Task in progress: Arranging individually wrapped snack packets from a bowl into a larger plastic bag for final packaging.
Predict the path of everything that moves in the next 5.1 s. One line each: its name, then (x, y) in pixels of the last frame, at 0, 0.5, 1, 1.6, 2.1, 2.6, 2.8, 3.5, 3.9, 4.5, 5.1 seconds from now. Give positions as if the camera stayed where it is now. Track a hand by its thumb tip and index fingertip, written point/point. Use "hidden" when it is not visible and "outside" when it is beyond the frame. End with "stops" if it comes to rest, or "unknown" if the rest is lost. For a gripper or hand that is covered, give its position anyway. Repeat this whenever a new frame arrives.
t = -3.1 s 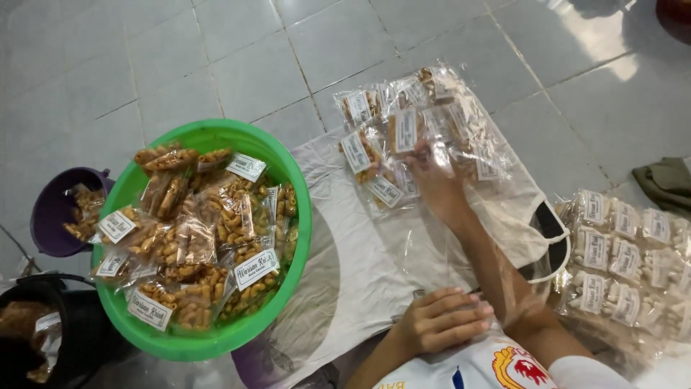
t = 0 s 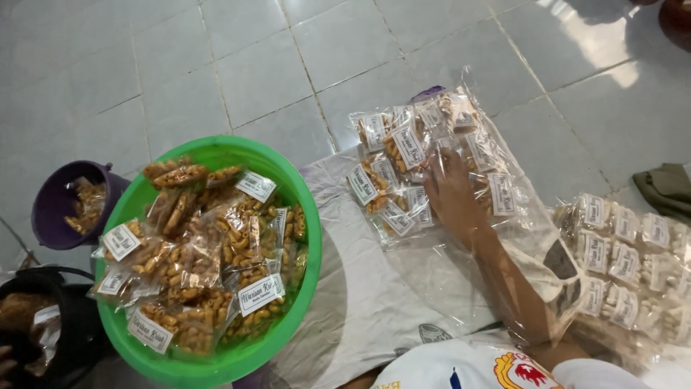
labelled snack packet: (405, 148) (405, 148) (405, 148) (405, 148) (417, 137) (415, 134) (415, 134) (413, 133) (412, 132) (407, 132) (404, 126)
labelled snack packet: (367, 184) (367, 184) (367, 184) (365, 177) (379, 142) (381, 139) (381, 140) (379, 140) (379, 139) (374, 137) (372, 133)
right hand: (425, 180)/(428, 161) (427, 206)/(421, 179) (408, 195)/(415, 159) (411, 194)/(426, 156) (417, 187)/(433, 162) (415, 190)/(406, 165) (416, 190)/(409, 166) (419, 187)/(414, 166) (415, 196)/(419, 166) (447, 247)/(430, 216) (446, 243)/(432, 209)

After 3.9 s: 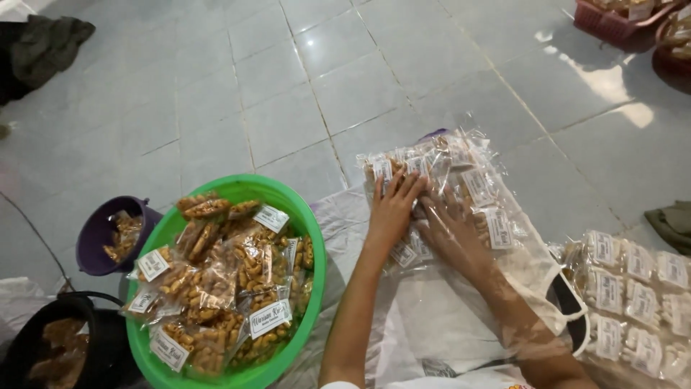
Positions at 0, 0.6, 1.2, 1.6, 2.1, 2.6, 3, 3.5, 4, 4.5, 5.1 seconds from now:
large clear plastic bag: (445, 232) (448, 232) (448, 228) (445, 229) (446, 229) (452, 225) (447, 225) (449, 227) (447, 219) stops
labelled snack packet: (412, 170) (408, 170) (405, 165) (406, 168) (408, 165) (411, 159) (400, 161) (408, 164) (410, 159) (401, 170) (410, 184)
labelled snack packet: (383, 176) (379, 174) (377, 172) (377, 174) (381, 172) (384, 166) (376, 169) (378, 169) (378, 163) (369, 181) (383, 209)
left hand: (407, 202)/(426, 179) (407, 199)/(416, 175) (403, 199)/(413, 172) (404, 198)/(413, 173) (411, 192)/(416, 169) (410, 190)/(418, 164) (407, 190)/(415, 168) (408, 188)/(416, 170) (398, 195)/(414, 165) (396, 200)/(400, 170) (288, 261)/(258, 255)
right hand: (418, 229)/(422, 201) (450, 280)/(432, 248) (450, 275)/(434, 242) (451, 274)/(433, 240) (449, 267)/(434, 243) (457, 246)/(443, 236) (460, 248)/(442, 239) (457, 258)/(439, 242) (461, 270)/(445, 234) (600, 341)/(567, 347) (615, 264)/(583, 256)

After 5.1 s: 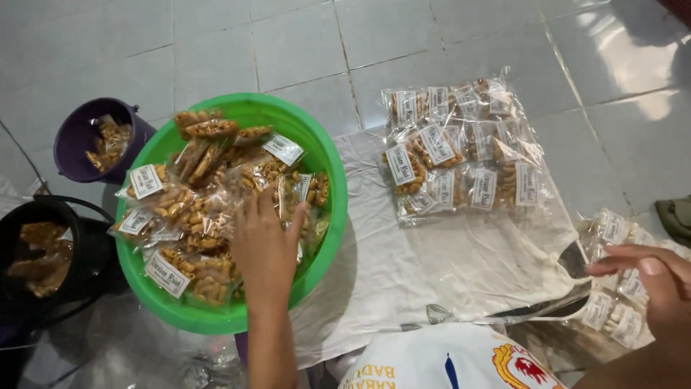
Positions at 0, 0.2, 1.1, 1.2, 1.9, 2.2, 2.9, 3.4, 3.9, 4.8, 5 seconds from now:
large clear plastic bag: (470, 184) (470, 184) (470, 184) (470, 184) (470, 184) (476, 182) (471, 179) (476, 182) (489, 177) (479, 184) (476, 182)
labelled snack packet: (436, 145) (436, 145) (436, 145) (436, 145) (436, 145) (436, 145) (449, 112) (457, 115) stops
labelled snack packet: (404, 168) (404, 168) (404, 168) (404, 168) (404, 168) (404, 168) (413, 124) (426, 129) stops
labelled snack packet: (262, 200) (267, 196) (456, 251) (454, 245) (584, 216) (600, 217) (642, 219) (623, 251) (511, 303) (461, 194) (470, 183)
left hand: (306, 206)/(271, 195) (293, 208)/(277, 209) (438, 263)/(444, 232) (453, 266)/(443, 242) (476, 317)/(480, 287) (468, 283)/(465, 252) (467, 189)/(455, 143) (466, 283)/(471, 274) (474, 263)/(477, 255) (478, 296)/(487, 286) (477, 295)/(485, 288)
right hand: (647, 262)/(614, 249) (625, 258)/(598, 244) (461, 275)/(469, 241) (461, 267)/(477, 227) (606, 226)/(595, 199) (617, 228)/(616, 199) (664, 231)/(657, 193) (638, 262)/(624, 213) (523, 304)/(506, 253) (472, 204)/(475, 193) (483, 194)/(477, 186)

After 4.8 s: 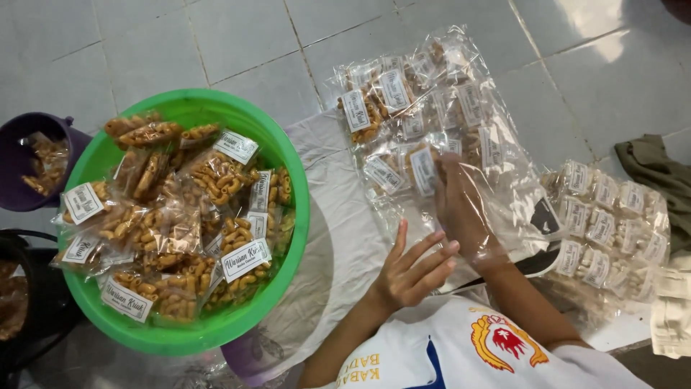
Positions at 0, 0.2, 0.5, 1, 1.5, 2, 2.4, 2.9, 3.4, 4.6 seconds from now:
labelled snack packet: (361, 112) (361, 112) (361, 112) (361, 112) (361, 112) (361, 112) (361, 112) (369, 99) stops
labelled snack packet: (421, 170) (428, 156) (443, 120) (424, 85) (421, 75) (440, 82) stops
left hand: (447, 273)/(454, 261) (447, 270)/(454, 262) (444, 277)/(454, 265) (448, 275)/(453, 272) (453, 271)/(452, 273) (458, 281)/(458, 283) (457, 286)/(458, 282) (457, 288)/(459, 284) (456, 288)/(458, 283) (457, 283)/(458, 279)
right hand: (434, 178)/(435, 167) (444, 166)/(437, 159) (440, 136)/(446, 122) (423, 112)/(428, 89) (420, 105)/(422, 82) (431, 133)/(439, 120) (412, 141)/(409, 107) (389, 150)/(380, 120) (393, 146)/(402, 108) (442, 180)/(423, 168)

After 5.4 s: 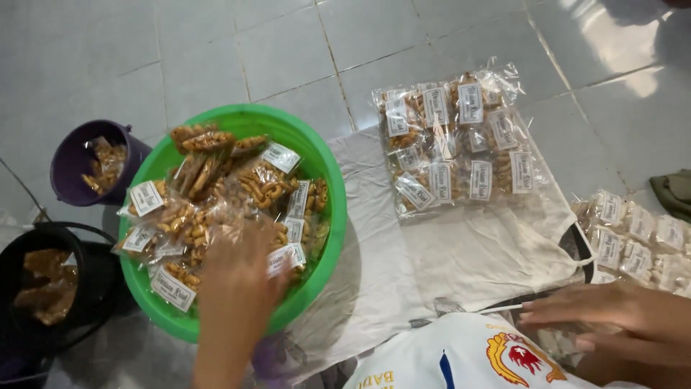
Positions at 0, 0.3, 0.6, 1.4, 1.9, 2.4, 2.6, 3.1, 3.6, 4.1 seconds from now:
labelled snack packet: (230, 197) (229, 189) (236, 187) (246, 222) (435, 264) (521, 206) (532, 209) (527, 276) (506, 266) (466, 198)
left hand: (293, 251)/(268, 224) (285, 192)/(235, 143) (278, 189)/(248, 167) (260, 233)/(262, 205) (438, 285)/(418, 231) (454, 298)/(462, 273) (454, 286)/(460, 276) (474, 249)/(475, 239) (479, 250)/(481, 234) (480, 270)/(489, 261)
right hand: (574, 334)/(530, 325) (555, 329)/(516, 314) (548, 321)/(511, 308) (526, 299)/(494, 277) (461, 278)/(443, 253) (539, 233)/(542, 201) (550, 235)/(564, 185) (555, 312)/(541, 264) (516, 291)/(515, 251) (471, 237)/(482, 196)

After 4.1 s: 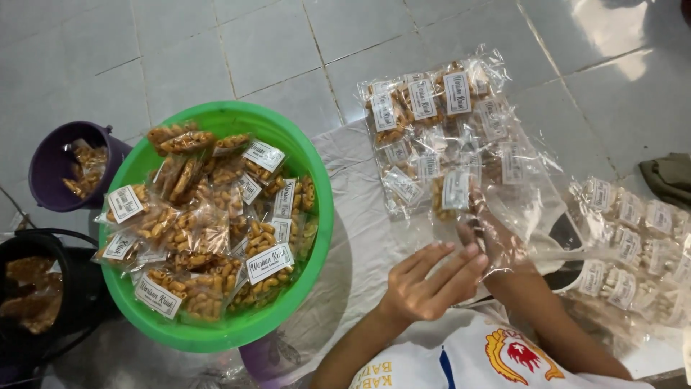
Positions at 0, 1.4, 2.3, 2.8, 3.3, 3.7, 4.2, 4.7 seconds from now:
large clear plastic bag: (456, 168) (471, 187) (473, 187) (474, 188) (471, 188) (472, 188) (471, 189) (469, 178)
labelled snack packet: (452, 192) (498, 101) (495, 95) (499, 90) (498, 85) (502, 88) (502, 81) (500, 90)
left hand: (470, 265)/(478, 256) (481, 303)/(489, 295) (478, 301)/(485, 295) (477, 305)/(486, 296) (478, 307)/(488, 298) (479, 306)/(488, 296) (477, 300)/(487, 287) (470, 293)/(480, 282)
right hand: (461, 231)/(470, 188) (486, 127)/(495, 122) (478, 133)/(484, 120) (490, 121)/(491, 104) (489, 137)/(496, 122) (478, 120)/(500, 100) (484, 122)/(500, 97) (481, 254)/(477, 240)

